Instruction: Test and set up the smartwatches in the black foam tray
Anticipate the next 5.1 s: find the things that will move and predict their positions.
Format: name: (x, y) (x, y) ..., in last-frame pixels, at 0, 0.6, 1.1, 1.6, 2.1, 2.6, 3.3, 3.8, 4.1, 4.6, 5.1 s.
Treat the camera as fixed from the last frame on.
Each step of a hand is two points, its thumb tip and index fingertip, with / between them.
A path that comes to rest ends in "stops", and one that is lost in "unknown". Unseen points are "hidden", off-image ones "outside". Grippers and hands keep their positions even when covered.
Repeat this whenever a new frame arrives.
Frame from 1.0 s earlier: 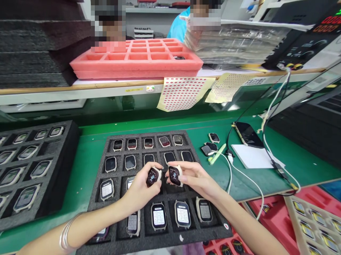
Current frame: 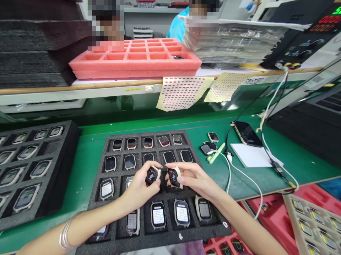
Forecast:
silver square smartwatch: (152, 176) (152, 175) (152, 174) (154, 168) (157, 171) (157, 173) (158, 174) (158, 174) (157, 173) (154, 170) (152, 168)
silver square smartwatch: (174, 177) (175, 178) (176, 176) (175, 171) (178, 170) (177, 172) (174, 182) stops
silver square smartwatch: (186, 157) (186, 157) (186, 157) (186, 157) (186, 157) (186, 157) (186, 157) (187, 158) (188, 157) (184, 156) (172, 161)
left hand: (159, 180)/(161, 167) (158, 180)/(161, 167) (158, 178)/(161, 164) (159, 172)/(158, 157) (157, 170)/(160, 161) (158, 172)/(161, 162) (165, 171)/(162, 164) (164, 171)/(162, 163) (165, 171)/(161, 163) (162, 172)/(159, 161) (161, 169)/(158, 160)
right hand: (177, 180)/(167, 166) (178, 180)/(167, 165) (180, 177)/(168, 163) (178, 169)/(168, 156) (179, 169)/(173, 152) (176, 182)/(172, 154) (184, 155)/(182, 154) (184, 155)/(182, 151) (184, 154)/(184, 153) (185, 151)/(183, 148) (177, 164)/(169, 151)

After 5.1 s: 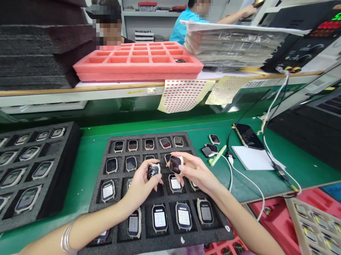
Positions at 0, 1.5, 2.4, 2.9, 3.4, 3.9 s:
silver square smartwatch: (153, 171) (155, 180) (154, 178) (153, 177) (158, 173) (160, 176)
silver square smartwatch: (176, 164) (178, 170) (178, 171) (179, 171) (178, 170) (181, 172)
left hand: (162, 172)/(159, 162) (161, 183)/(165, 169) (160, 182)/(163, 169) (160, 181)/(162, 168) (161, 175)/(162, 161) (162, 176)/(165, 165)
right hand: (178, 167)/(170, 153) (179, 175)/(171, 162) (179, 176)/(171, 163) (181, 174)/(172, 162) (182, 167)/(171, 153) (180, 170)/(173, 156)

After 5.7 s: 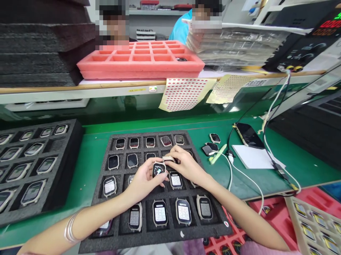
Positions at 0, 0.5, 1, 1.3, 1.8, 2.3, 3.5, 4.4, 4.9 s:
silver square smartwatch: (159, 171) (157, 168) (145, 157) (142, 154) (145, 159) (138, 155) (142, 158) (150, 161) (147, 165)
silver square smartwatch: (169, 159) (170, 151) (167, 146) (164, 146) (167, 154) (175, 164) (168, 162) (167, 153) (164, 155)
left hand: (167, 172)/(163, 161) (165, 167)/(160, 159) (157, 157)/(150, 146) (151, 154)/(147, 145) (153, 161)/(152, 150) (145, 159)/(144, 149) (151, 159)/(149, 148) (149, 162)/(153, 152) (154, 169)/(155, 159)
right hand: (166, 158)/(165, 157) (174, 150)/(168, 139) (170, 146)/(159, 135) (168, 145)/(158, 137) (169, 152)/(159, 140) (170, 158)/(159, 143) (170, 155)/(157, 146) (167, 154)/(160, 143) (166, 158)/(158, 147)

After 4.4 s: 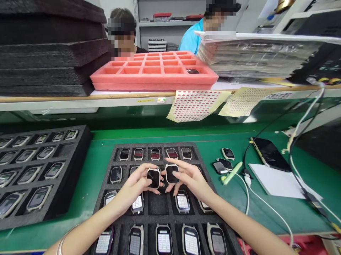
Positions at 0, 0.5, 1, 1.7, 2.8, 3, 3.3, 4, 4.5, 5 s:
silver square smartwatch: (153, 178) (150, 182) (149, 180) (148, 181) (148, 180) (147, 182) (148, 181) (153, 178) (154, 180) (157, 182)
silver square smartwatch: (172, 174) (169, 176) (170, 178) (170, 182) (173, 181) (172, 184) (171, 182) (173, 176) (174, 177) (176, 170)
left hand: (153, 179)/(157, 168) (157, 187)/(159, 175) (156, 186)/(158, 174) (155, 187)/(159, 174) (154, 185)/(158, 172) (153, 185)/(157, 173) (155, 185)/(157, 171) (153, 180)/(157, 166) (155, 181)/(159, 168) (161, 183)/(161, 173)
right hand: (172, 172)/(166, 158) (171, 178)/(163, 164) (173, 180)/(163, 166) (174, 184)/(162, 170) (176, 184)/(165, 170) (177, 185)/(165, 171) (175, 183)/(162, 169) (175, 173)/(166, 159) (172, 177)/(166, 160) (175, 177)/(170, 161)

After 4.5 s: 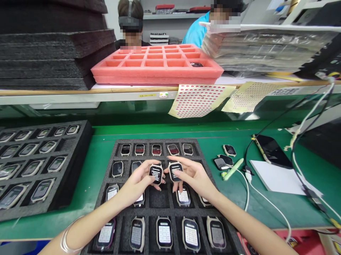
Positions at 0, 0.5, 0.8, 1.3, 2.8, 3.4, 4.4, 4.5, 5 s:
silver square smartwatch: (156, 174) (158, 177) (157, 177) (156, 177) (155, 200) stops
silver square smartwatch: hidden hidden hidden hidden (165, 169) (157, 165) (156, 170) stops
left hand: (157, 176)/(161, 163) (163, 177)/(163, 168) (164, 176)/(161, 168) (164, 176)/(161, 168) (140, 175)/(138, 171) (146, 164)/(145, 156) (145, 172)/(146, 157) stops
right hand: (174, 171)/(168, 155) (176, 172)/(172, 156) (173, 173)/(168, 157) (160, 170)/(157, 171) (169, 166)/(161, 154) (161, 163)/(152, 154) (160, 169)/(150, 159) stops

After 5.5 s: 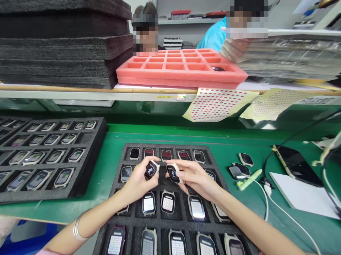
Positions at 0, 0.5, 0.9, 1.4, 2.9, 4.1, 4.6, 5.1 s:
silver square smartwatch: (151, 169) (150, 168) (150, 169) (155, 166) (152, 166) (146, 175) stops
silver square smartwatch: (199, 156) (199, 156) (199, 156) (199, 156) (198, 154) (185, 153) (184, 164) (184, 166)
silver square smartwatch: (126, 173) (126, 173) (126, 173) (126, 173) (126, 173) (126, 173) (131, 174) (149, 162)
left hand: (158, 173)/(161, 160) (156, 172)/(158, 158) (156, 172)/(158, 158) (155, 167)/(158, 154) (158, 164)/(157, 156) (130, 170)/(127, 171) (133, 171)/(132, 169) (150, 150)/(154, 150)
right hand: (176, 172)/(165, 159) (177, 172)/(167, 160) (178, 172)/(166, 160) (178, 164)/(169, 155) (191, 154)/(192, 155) (190, 153)/(183, 139) (188, 165)/(178, 150) (188, 165)/(178, 151)

